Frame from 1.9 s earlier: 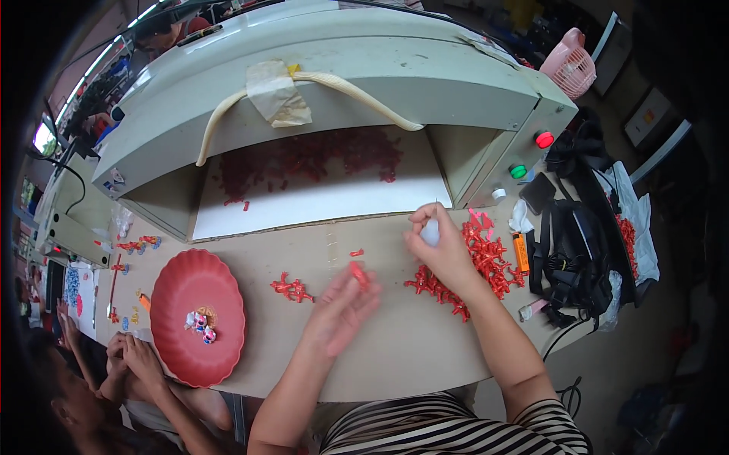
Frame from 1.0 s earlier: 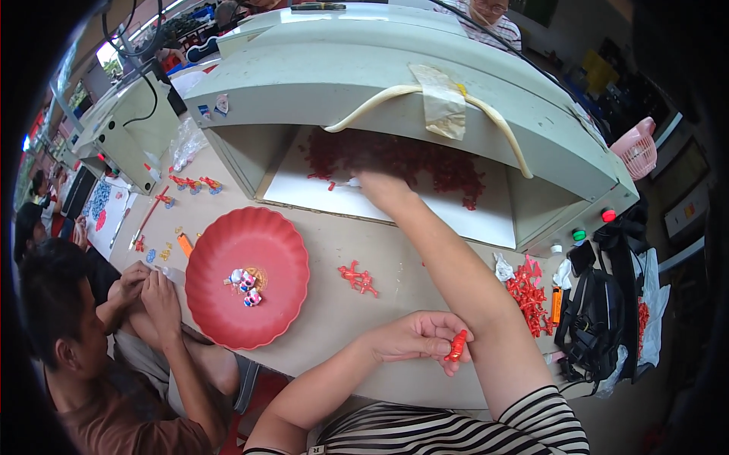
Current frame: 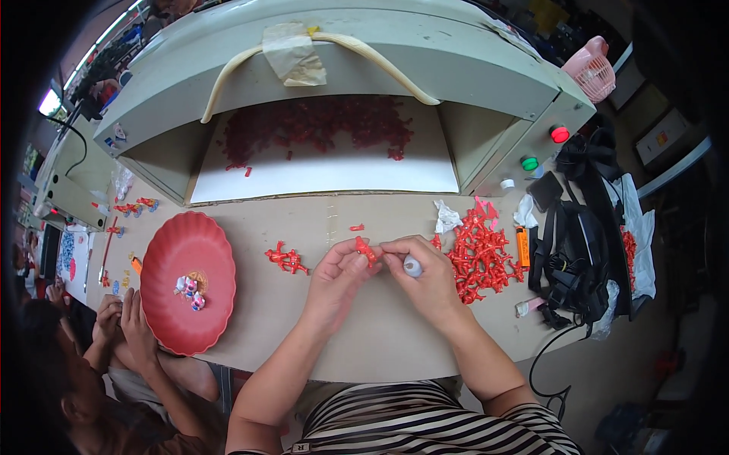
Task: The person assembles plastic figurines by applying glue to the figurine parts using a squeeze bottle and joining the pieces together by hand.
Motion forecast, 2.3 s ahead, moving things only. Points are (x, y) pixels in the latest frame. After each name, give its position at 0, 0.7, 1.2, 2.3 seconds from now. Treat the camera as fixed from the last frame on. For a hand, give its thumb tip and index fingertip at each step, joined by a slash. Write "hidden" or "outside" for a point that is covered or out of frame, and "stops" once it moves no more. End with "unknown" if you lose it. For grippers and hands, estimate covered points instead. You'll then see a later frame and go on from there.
small red figurine limb: hidden (382, 258) (395, 250) (385, 260)
left hand: (360, 259)/(366, 244) (354, 257)/(363, 246) (365, 261)/(368, 250) (373, 270)/(373, 253)

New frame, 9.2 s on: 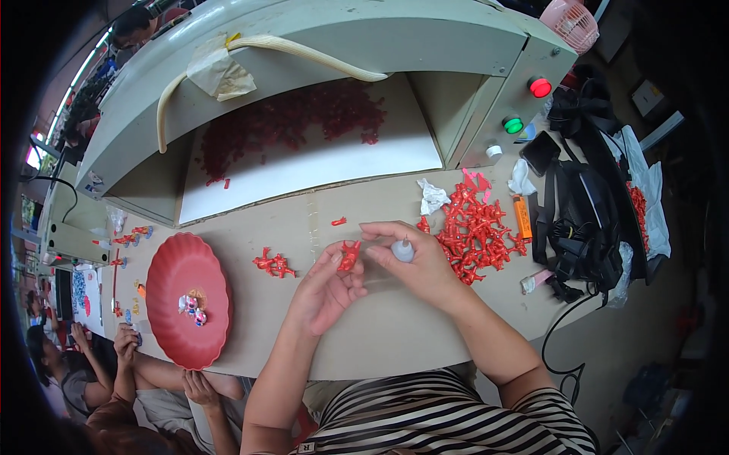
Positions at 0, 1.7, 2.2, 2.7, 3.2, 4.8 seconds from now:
white squeeze glue bottle: (403, 250) (403, 249) (405, 245) (402, 248) (403, 228) (399, 242)
left hand: (335, 256)/(351, 246) (349, 260)/(357, 257) (345, 256)/(343, 235) (350, 266)/(345, 248) (353, 257)/(346, 242) unknown
right hand: (374, 252)/(368, 235) (373, 256)/(370, 252) (378, 246)/(372, 246) (385, 235)/(378, 240) (391, 246)/(402, 225) (385, 254)/(400, 236)

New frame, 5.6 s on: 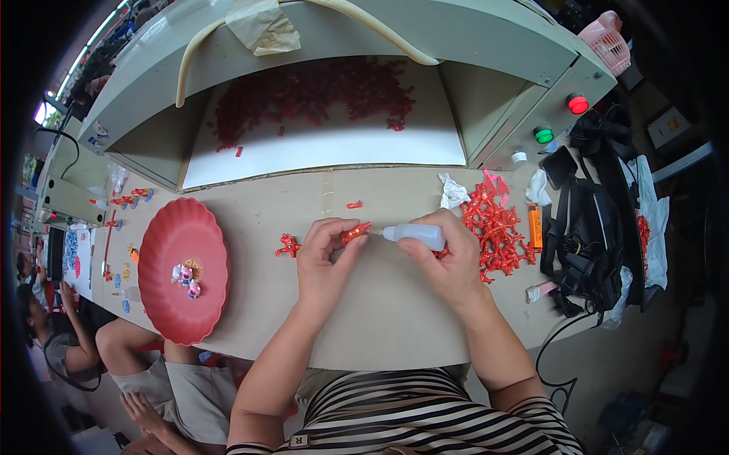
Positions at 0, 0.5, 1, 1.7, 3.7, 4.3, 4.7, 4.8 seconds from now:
white squeeze glue bottle: (419, 236) (419, 236) (420, 237) (450, 210) (375, 195) (366, 172) (422, 119) (410, 116)
red plastic figurine body: (354, 233) (355, 233) (357, 233) (365, 230) (345, 299) stops
short red plastic piece: (354, 205) (354, 205) (354, 205) (354, 205) (355, 204) (333, 199) stops
left hand: (363, 240)/(358, 224) (363, 240)/(358, 224) (365, 240)/(360, 224) (375, 235)/(369, 225) (348, 310)/(343, 290) (355, 310)/(349, 293) (348, 311)/(341, 295) (345, 309)/(339, 294)

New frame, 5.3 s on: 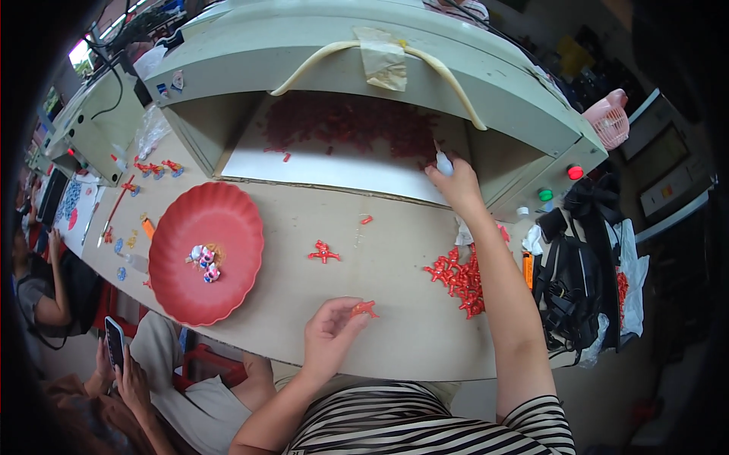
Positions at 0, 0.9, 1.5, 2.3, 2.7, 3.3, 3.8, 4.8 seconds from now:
white squeeze glue bottle: (443, 164) (463, 256) (462, 260) (458, 267) (456, 271) (457, 312) (459, 320) (461, 324)
red plastic figurine body: (363, 308) (397, 256) (400, 263) (406, 267) (406, 267) (412, 299) (412, 308) (419, 309)
small red figurine limb: hidden (438, 250) (432, 257) (424, 258) (422, 260) (427, 298) (429, 306) (433, 309)
left hand: (364, 321)/(360, 305) (399, 268)/(396, 251) (399, 273)/(399, 255) (403, 275)/(406, 259) (405, 275)/(408, 258) (408, 307)/(413, 290) (408, 317)/(413, 300) (415, 309)/(420, 294)
right hand: (431, 172)/(440, 166) (451, 250)/(449, 250) (442, 258)/(433, 251) (433, 264)/(430, 254) (432, 269)/(430, 255) (433, 308)/(435, 293) (434, 313)/(439, 301) (440, 318)/(442, 304)

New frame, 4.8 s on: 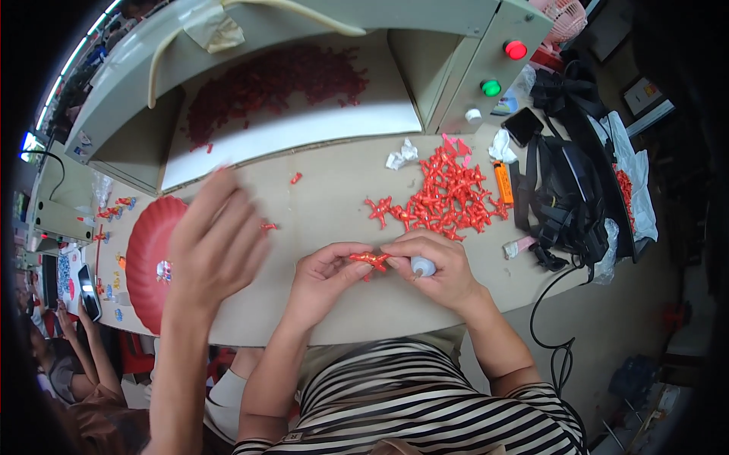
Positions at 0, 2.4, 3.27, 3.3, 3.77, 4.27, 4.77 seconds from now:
white squeeze glue bottle: (423, 266) hidden hidden hidden hidden hidden (388, 223)
red plastic figurine body: (369, 260) (340, 221) stops
small red figurine limb: (384, 257) hidden hidden hidden hidden hidden (354, 215)
left hand: (363, 261)/(367, 244) (335, 221)/(337, 213) stops

